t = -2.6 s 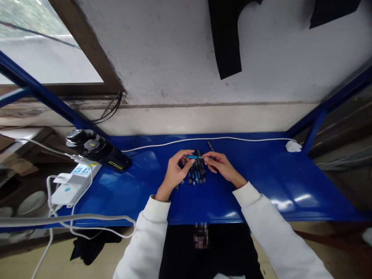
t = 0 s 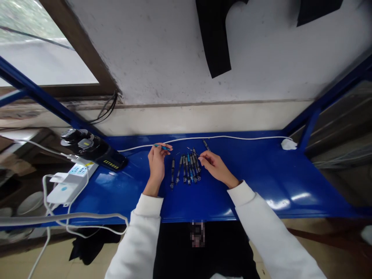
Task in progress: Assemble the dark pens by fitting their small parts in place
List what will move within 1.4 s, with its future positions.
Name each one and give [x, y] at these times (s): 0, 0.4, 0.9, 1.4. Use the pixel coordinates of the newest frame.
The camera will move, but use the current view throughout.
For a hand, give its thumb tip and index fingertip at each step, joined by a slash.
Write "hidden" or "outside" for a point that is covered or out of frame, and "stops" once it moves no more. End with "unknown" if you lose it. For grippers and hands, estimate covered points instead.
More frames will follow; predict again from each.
left hand: [161, 143]/[165, 146] [178, 152]/[174, 153] [173, 150]/[171, 150] [172, 151]/[168, 151]

